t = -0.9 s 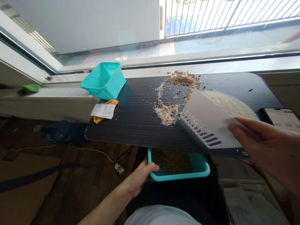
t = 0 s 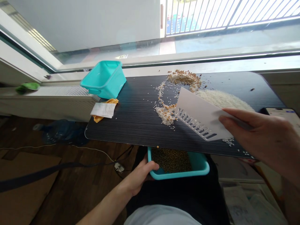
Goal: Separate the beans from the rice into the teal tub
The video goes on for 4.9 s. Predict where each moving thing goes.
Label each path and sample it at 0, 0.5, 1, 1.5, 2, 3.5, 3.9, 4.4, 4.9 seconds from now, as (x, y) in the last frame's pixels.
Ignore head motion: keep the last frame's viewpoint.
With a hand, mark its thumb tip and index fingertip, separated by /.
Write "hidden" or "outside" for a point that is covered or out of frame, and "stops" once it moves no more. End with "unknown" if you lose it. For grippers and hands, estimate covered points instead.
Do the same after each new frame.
white slotted plastic scraper: (202, 115) (196, 114) (193, 115) (201, 120) (191, 121) (187, 121) (183, 122) (185, 125) (172, 124)
teal tub with beans: (178, 163) (175, 162) (175, 162) (175, 162) (175, 162) (173, 161) (173, 161) (173, 161) (168, 160)
small pile of mixed rice and beans: (166, 114) (166, 115) (164, 116) (166, 116) (161, 116) (159, 115) (161, 114) (165, 112) (168, 110)
left hand: (157, 164)/(159, 157) (155, 165)/(156, 159) (155, 164)/(156, 160) (155, 165)/(155, 160) (154, 165)/(155, 162) (153, 164)/(154, 160) (153, 164)/(154, 160) (153, 164)/(154, 159) (149, 164)/(150, 156)
right hand: (223, 118)/(215, 112) (215, 116)/(209, 109) (213, 116)/(206, 110) (224, 123)/(214, 117) (211, 121)/(202, 114) (206, 120)/(198, 114) (202, 121)/(193, 114) (204, 124)/(197, 118) (189, 124)/(182, 118)

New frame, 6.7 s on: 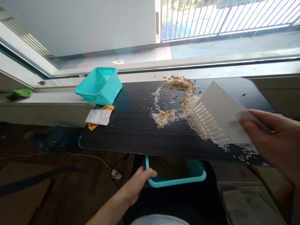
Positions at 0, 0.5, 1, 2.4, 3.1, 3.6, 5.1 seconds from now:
white slotted plastic scraper: (223, 116) (214, 122) (204, 130) (207, 119) (189, 121) (178, 135) (183, 109)
right hand: (241, 120)/(237, 111) (236, 124)/(234, 116) (223, 133)/(216, 128) (226, 124)/(225, 117) (206, 124)/(200, 119) (196, 137)/(189, 130) (203, 113)/(195, 108)

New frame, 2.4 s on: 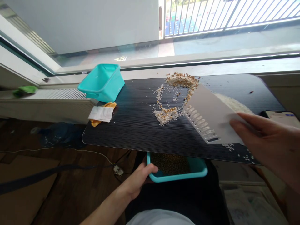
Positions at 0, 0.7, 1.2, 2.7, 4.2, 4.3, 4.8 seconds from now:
white slotted plastic scraper: (212, 116) (193, 118) (181, 132) (187, 106) (164, 133) (164, 135) (186, 129)
teal tub with beans: (176, 167) (174, 166) (173, 166) (175, 168) (178, 168) (179, 169) (184, 171)
small pile of mixed rice and beans: (167, 114) (162, 117) (166, 112) (164, 114) (160, 126) (161, 128) (166, 131)
left hand: (157, 167)/(157, 165) (155, 167)/(155, 164) (152, 169)/(153, 163) (154, 169)/(155, 165) (157, 170)/(158, 164) (157, 171)/(159, 165) (161, 173)/(163, 164)
right hand: (232, 122)/(230, 115) (211, 121)/(204, 116) (201, 135)/(193, 128) (208, 111)/(200, 105) (188, 139)/(176, 137) (189, 139)/(175, 138) (217, 139)/(204, 133)

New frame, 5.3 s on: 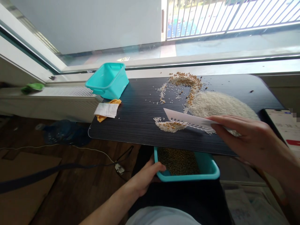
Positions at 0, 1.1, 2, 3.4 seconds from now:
white slotted plastic scraper: (191, 121) (198, 130) (197, 132) (218, 125)
small pile of mixed rice and beans: (170, 126) (165, 128) (164, 128) (170, 126)
right hand: (215, 126)/(205, 120) (223, 130)/(214, 127) (221, 133)/(211, 130) (242, 129)/(238, 122)

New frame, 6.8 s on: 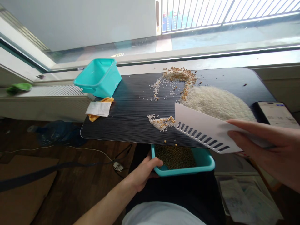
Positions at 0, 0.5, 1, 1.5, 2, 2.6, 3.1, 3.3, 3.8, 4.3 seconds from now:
white slotted plastic scraper: (206, 128) (198, 143) (204, 117) (197, 113) (194, 117) (195, 122) (193, 126) (194, 127) (189, 124) (211, 134)
teal tub with beans: (182, 160) (180, 160) (179, 160) (179, 160) (178, 159) (177, 158) (177, 158) (178, 158) (178, 158) (171, 156)
left hand: (162, 161)/(162, 156) (159, 162)/(160, 157) (159, 162)/(160, 157) (159, 161)/(160, 156) (158, 160)/(158, 156) (157, 160)/(157, 157) (158, 160)/(158, 156) (158, 160)/(158, 156) (158, 160)/(159, 156) (153, 158)/(153, 156)
right hand: (233, 133)/(222, 124) (228, 145)/(217, 136) (224, 119)/(219, 114) (217, 115)/(211, 110) (216, 118)/(209, 114) (216, 122)/(211, 120) (215, 128)/(208, 124) (214, 128)/(207, 125) (209, 125)/(203, 122) (236, 143)/(231, 131)

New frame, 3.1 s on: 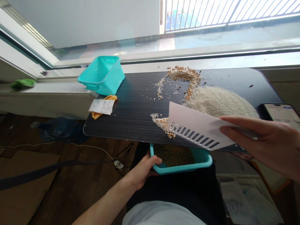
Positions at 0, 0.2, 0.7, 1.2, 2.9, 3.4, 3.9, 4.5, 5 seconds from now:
white slotted plastic scraper: (199, 127) (199, 128) (194, 125) (216, 136) (205, 134) (200, 125) (195, 123) (200, 127) (193, 124)
teal tub with beans: (180, 158) (181, 158) (181, 158) (174, 156) (179, 159) (178, 158) (175, 158) stops
right hand: (222, 129)/(214, 125) (221, 130)/(213, 126) (216, 126)/(209, 123) (243, 146)/(237, 132) (227, 137)/(225, 129) (222, 129)/(216, 122) (215, 120)/(210, 118) (219, 128)/(215, 121) (211, 124)/(207, 120)

